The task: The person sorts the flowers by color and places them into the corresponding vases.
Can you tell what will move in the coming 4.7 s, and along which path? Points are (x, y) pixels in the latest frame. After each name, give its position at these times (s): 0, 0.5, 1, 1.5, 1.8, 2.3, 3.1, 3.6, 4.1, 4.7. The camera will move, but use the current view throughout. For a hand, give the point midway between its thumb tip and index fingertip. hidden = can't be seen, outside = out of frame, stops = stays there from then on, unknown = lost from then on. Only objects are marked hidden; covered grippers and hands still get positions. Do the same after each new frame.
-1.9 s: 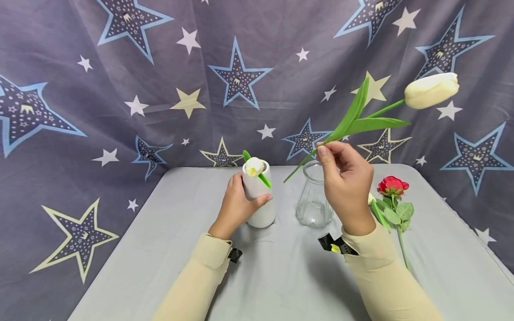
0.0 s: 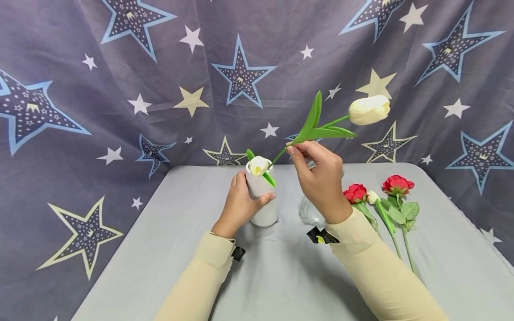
white tulip: (320, 129) (298, 136) (287, 144) (278, 155) (277, 159) (271, 161) (266, 162) stops
right hand: (281, 149) (270, 155) (265, 161) (261, 168) (260, 170) (260, 176) (260, 174) (261, 177) (262, 174) (269, 182)

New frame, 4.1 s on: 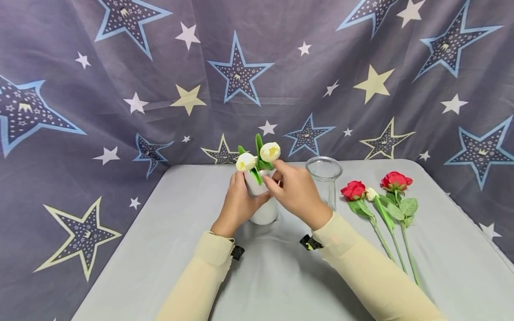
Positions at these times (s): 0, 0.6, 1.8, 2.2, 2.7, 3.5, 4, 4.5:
right hand: (260, 173) (267, 180) (304, 198) (316, 204) (331, 209) (363, 213) (373, 220) (380, 229)

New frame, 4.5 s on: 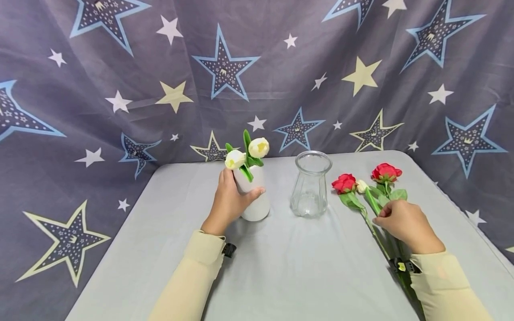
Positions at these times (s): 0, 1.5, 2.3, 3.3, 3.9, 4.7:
white tulip: (376, 209) (376, 214) (376, 202) (378, 184) (387, 177) (383, 162)
right hand: (370, 222) (377, 229) (377, 218) (376, 200) (379, 187) (376, 177)

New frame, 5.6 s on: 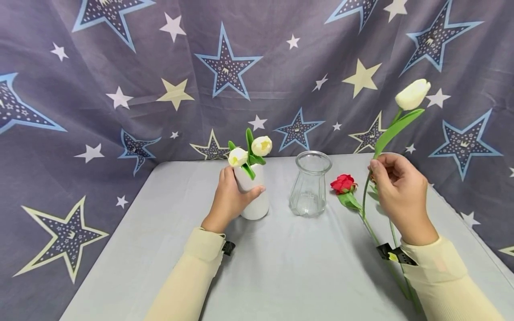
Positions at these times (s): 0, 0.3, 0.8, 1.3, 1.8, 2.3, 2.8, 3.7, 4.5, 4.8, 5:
white tulip: (383, 143) (381, 138) (370, 134) (361, 132) (357, 125) (355, 121) (346, 121) (329, 118) (313, 121) (307, 125) (304, 127)
right hand: (366, 162) (361, 159) (352, 158) (342, 154) (334, 148) (326, 143) (313, 139) (294, 132) (279, 133) (274, 137) (272, 139)

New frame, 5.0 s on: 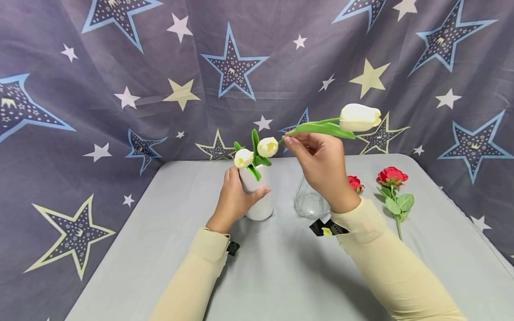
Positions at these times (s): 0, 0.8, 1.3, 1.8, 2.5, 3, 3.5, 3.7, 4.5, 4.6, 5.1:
white tulip: (311, 128) (296, 141) (287, 144) (282, 149) stops
left hand: (248, 177) (248, 177) (248, 177) (248, 176) (248, 177) (249, 177) (248, 178) (249, 180) (261, 226) (275, 227) (304, 182)
right hand: (278, 140) (269, 151) (263, 154) (261, 159) (257, 163) (259, 167) (262, 171) (265, 179) (302, 209) (309, 210) (338, 207)

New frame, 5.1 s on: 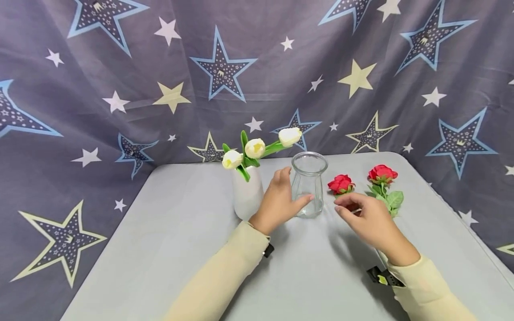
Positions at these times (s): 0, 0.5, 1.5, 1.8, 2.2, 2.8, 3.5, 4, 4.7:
red rose: (344, 189) (344, 189) (344, 189) (359, 217) (358, 215) (356, 209) (354, 196) (348, 183) (347, 171)
right hand: (328, 206) (352, 211) (356, 229) (356, 229) (356, 228) (354, 219) (353, 209) (352, 200) (349, 187)

